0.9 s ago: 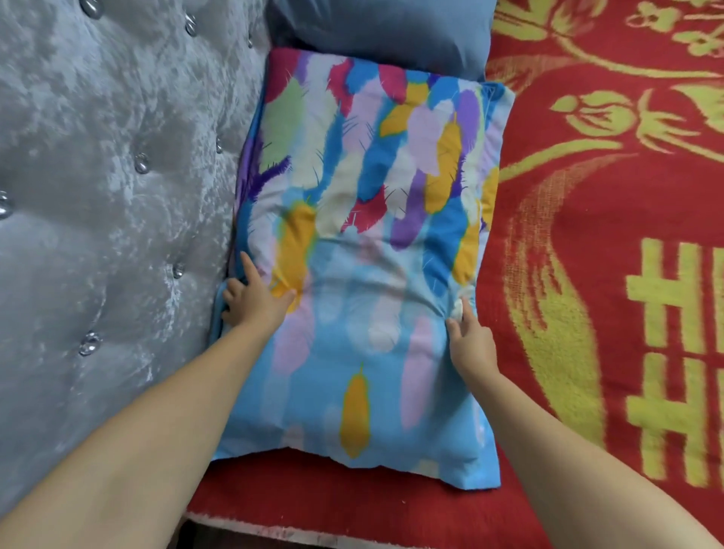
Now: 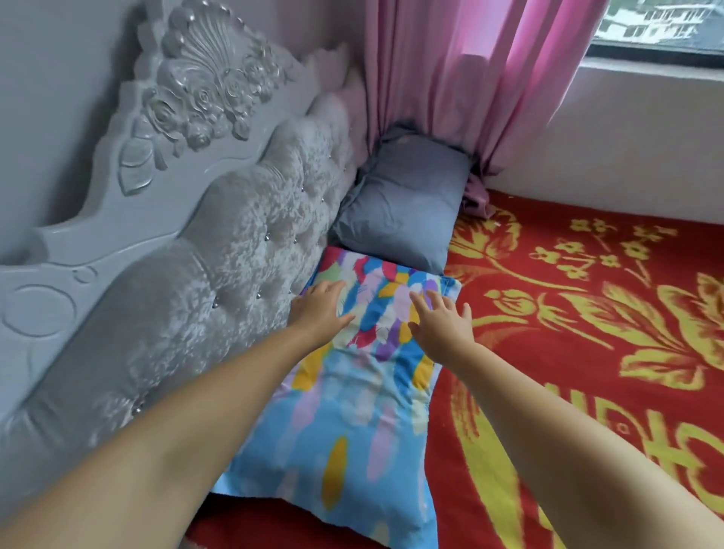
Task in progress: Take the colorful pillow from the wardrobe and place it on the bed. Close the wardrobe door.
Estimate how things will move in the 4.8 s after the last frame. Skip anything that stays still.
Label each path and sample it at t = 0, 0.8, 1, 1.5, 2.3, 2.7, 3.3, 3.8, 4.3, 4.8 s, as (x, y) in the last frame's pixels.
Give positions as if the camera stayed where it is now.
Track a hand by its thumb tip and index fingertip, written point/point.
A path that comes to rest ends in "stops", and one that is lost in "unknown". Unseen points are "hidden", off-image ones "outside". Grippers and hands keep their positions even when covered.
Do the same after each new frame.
left hand: (353, 311)/(341, 279) outside/(378, 530) outside unknown
right hand: (410, 318)/(413, 290) (525, 521)/(494, 454) outside unknown

